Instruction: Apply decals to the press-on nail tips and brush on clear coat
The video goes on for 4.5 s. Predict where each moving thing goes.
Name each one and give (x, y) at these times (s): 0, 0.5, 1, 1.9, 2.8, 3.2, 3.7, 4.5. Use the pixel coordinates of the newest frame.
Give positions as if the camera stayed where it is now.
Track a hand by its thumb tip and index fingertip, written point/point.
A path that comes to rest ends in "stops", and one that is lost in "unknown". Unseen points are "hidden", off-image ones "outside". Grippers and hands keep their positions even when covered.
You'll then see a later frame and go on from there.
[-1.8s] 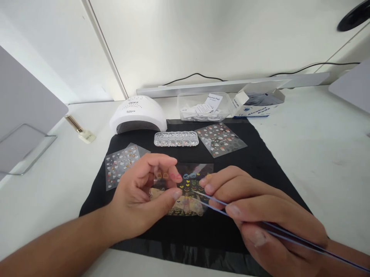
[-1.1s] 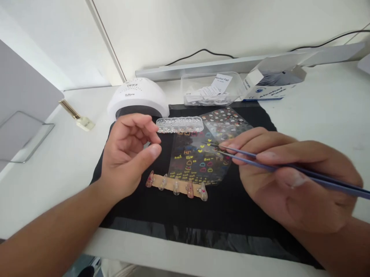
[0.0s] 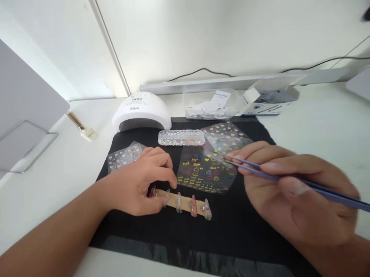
blue tweezers: (298, 183) (332, 194) (329, 195) (314, 197) (314, 199) (314, 199) (312, 199) (315, 199)
clear sticker sheet with neon hearts and lettering: (207, 165) (211, 167) (208, 170) (203, 172) (205, 174) (206, 173) stops
left hand: (161, 194)/(174, 190) (162, 199)/(173, 197) (168, 175)/(172, 164) (180, 175)/(186, 164) (183, 179)/(187, 157) (181, 182)/(185, 156) (181, 191)/(193, 167) (180, 185)/(186, 165)
right hand: (283, 177)/(271, 170) (282, 179)/(272, 172) (278, 183)/(267, 175) (283, 193)/(266, 184) (281, 193)/(266, 186) (281, 195)/(266, 187) (281, 192)/(267, 185) (284, 198)/(267, 186)

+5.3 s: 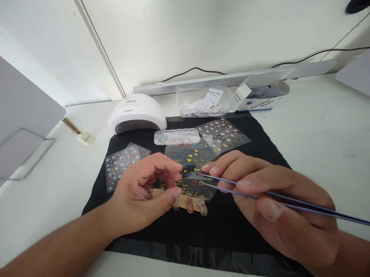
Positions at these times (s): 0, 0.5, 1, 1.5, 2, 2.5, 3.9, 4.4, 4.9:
blue tweezers: (280, 200) (281, 214) (282, 220) (287, 213) (293, 225) (288, 224) (280, 198) (280, 183) (273, 200)
clear sticker sheet with neon hearts and lettering: (190, 170) (190, 173) (187, 173) (188, 174) (188, 179) (191, 176) (200, 186) (199, 189) (195, 181)
left hand: (178, 187)/(187, 171) (180, 192)/(189, 170) (176, 184)/(184, 170) (174, 186)/(184, 178) (181, 191)/(189, 179) (179, 187)/(189, 173) (185, 193)/(196, 178) (184, 188)/(189, 166) (183, 184)/(191, 174)
right hand: (259, 202)/(236, 191) (238, 210)/(227, 206) (235, 217)/(225, 216) (240, 211)/(231, 208) (240, 220)/(234, 222) (240, 222)/(232, 218) (251, 200)/(230, 195) (243, 178)/(231, 177) (240, 199)/(225, 197)

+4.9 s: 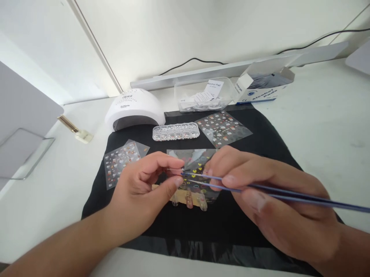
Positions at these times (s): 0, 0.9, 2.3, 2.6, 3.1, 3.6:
blue tweezers: (275, 192) (276, 209) (281, 211) (281, 210) (285, 211) (290, 211)
left hand: (181, 178)/(188, 168) (178, 183)/(188, 187) (178, 188)/(191, 193) stops
right hand: (240, 192)/(222, 191) (235, 206)/(227, 216) (241, 211)/(234, 220) (238, 209)/(226, 217) stops

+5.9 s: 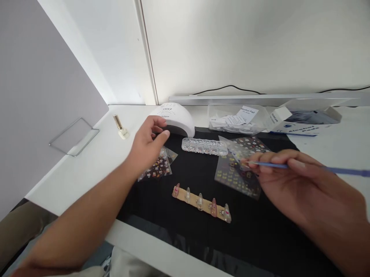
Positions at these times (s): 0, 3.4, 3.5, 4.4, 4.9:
blue tweezers: (309, 168) hidden (325, 187) outside (369, 223)
clear sticker sheet with neon hearts and lettering: (240, 169) (250, 156) stops
Hello Kitty sticker sheet: (155, 165) (141, 133) (149, 137) (247, 195) (227, 191)
small clear sheet with gold decals: (169, 157) (169, 157) (169, 157) (169, 157) (158, 162)
left hand: (166, 135)/(167, 127) (125, 117)/(119, 130) (125, 114)/(121, 131) (173, 180)/(177, 152) (150, 164)/(148, 163)

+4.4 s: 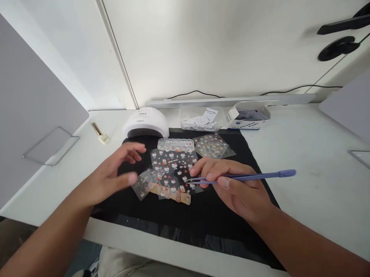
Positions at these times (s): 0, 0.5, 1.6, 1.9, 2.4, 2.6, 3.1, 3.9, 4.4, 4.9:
blue tweezers: (242, 178) (230, 178) (216, 179) (212, 178) (216, 188) (218, 193) (221, 194) (227, 193) (222, 190) (219, 195)
Hello Kitty sticker sheet: (175, 172) (169, 173) (170, 168) (169, 166) (171, 166) (170, 167) (173, 171) (172, 164) stops
small clear sheet with gold decals: (145, 183) (135, 160) (135, 156) stops
left hand: (138, 172)/(144, 150) (127, 163)/(126, 162) (167, 174)/(163, 161) (165, 174)/(162, 160) (169, 179)/(171, 169) (169, 179)/(171, 170) (169, 183)/(174, 173) (166, 183)/(159, 153) (170, 184)/(169, 168) (170, 182)/(170, 176)
right hand: (219, 177)/(208, 181) (212, 178)/(200, 181) (208, 181)/(195, 180) (206, 183)/(195, 180) (198, 189)/(189, 189) (197, 195)/(187, 191) (204, 196)/(193, 192) (210, 192)/(198, 185) (210, 191)/(198, 184) (202, 195)/(191, 192)

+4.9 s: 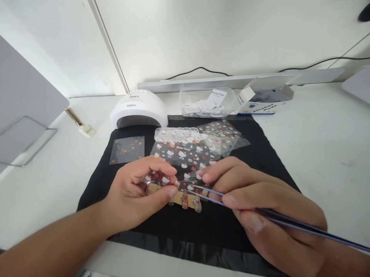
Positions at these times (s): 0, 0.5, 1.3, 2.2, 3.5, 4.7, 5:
blue tweezers: (277, 219) (274, 223) (280, 218) (258, 222) (254, 221) (249, 224) (256, 217)
Hello Kitty sticker sheet: (182, 160) (183, 161) (188, 157) (185, 159) (183, 162) (191, 165) (188, 165)
left hand: (175, 185)/(175, 177) (181, 194)/(193, 186) (174, 192)/(180, 171) (178, 188)/(185, 180) (170, 189)/(182, 191) (179, 194)/(187, 191) (178, 193)/(188, 191)
right hand: (232, 211)/(220, 212) (229, 215)/(217, 221) (257, 215)/(230, 209) (227, 210)/(218, 218) (220, 214)/(211, 219) (245, 238)/(215, 228) (234, 211)/(219, 223)

